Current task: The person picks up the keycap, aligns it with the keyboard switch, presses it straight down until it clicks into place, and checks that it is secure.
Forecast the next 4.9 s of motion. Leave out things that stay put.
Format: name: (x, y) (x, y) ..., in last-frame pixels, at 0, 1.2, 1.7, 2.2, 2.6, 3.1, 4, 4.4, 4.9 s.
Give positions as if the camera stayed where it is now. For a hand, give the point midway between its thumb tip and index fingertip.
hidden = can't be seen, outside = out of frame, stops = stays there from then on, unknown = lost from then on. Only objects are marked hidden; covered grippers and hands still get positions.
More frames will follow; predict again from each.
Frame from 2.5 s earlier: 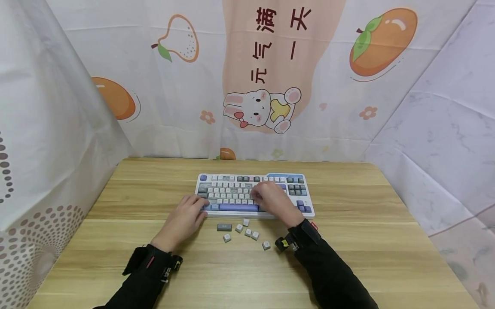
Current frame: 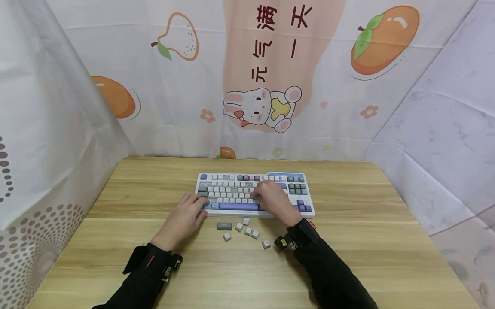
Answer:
right hand: (257, 197) (260, 195) (262, 207) (265, 230) (268, 244) (269, 248) (267, 252) stops

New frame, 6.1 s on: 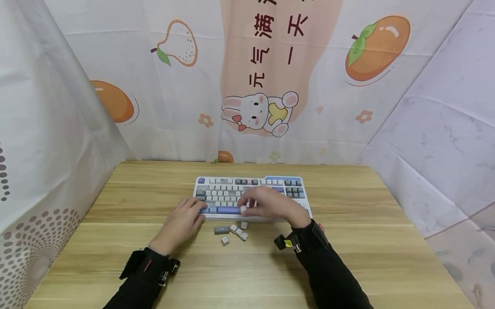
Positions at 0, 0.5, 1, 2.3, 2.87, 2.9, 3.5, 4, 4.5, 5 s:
white keycap: (243, 209) (248, 186) (247, 183) (247, 187) (248, 187) stops
right hand: (244, 214) (249, 188) (248, 185) (248, 188) (249, 189) (249, 189) (250, 191) (251, 190) (252, 192) (254, 198)

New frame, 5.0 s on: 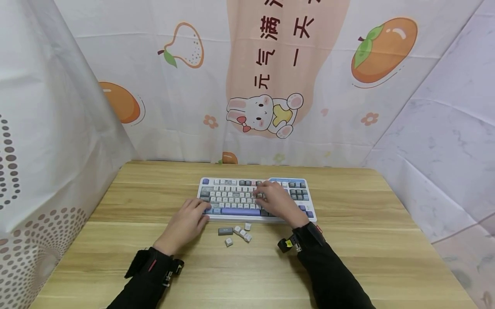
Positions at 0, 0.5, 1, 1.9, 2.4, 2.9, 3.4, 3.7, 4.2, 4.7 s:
white keycap: (247, 227) (247, 227) (247, 227) (249, 227) (250, 228) (249, 230) (249, 231) (248, 224) (239, 212) (225, 199)
left hand: (213, 214) (219, 212) (244, 207) (257, 229) (257, 232) (255, 234) (254, 233) (255, 226) (245, 214) (232, 201)
right hand: (258, 200) (260, 206) (267, 205) stops

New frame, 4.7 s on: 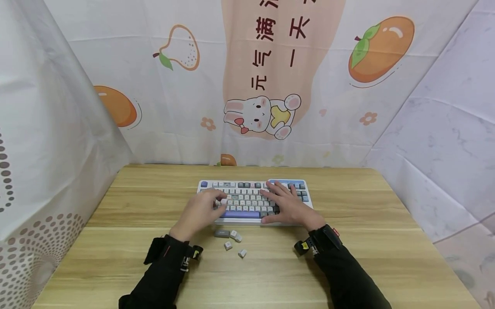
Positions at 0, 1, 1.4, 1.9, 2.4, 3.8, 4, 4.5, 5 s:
white keycap: (224, 202) (204, 189) stops
left hand: (230, 203) (210, 190) (208, 189) stops

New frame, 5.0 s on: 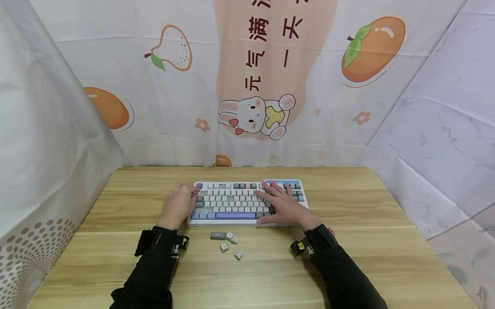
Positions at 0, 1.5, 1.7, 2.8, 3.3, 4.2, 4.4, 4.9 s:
left hand: (202, 194) (203, 193) (204, 194) (203, 194) (202, 193) (204, 196) (206, 197) (222, 209)

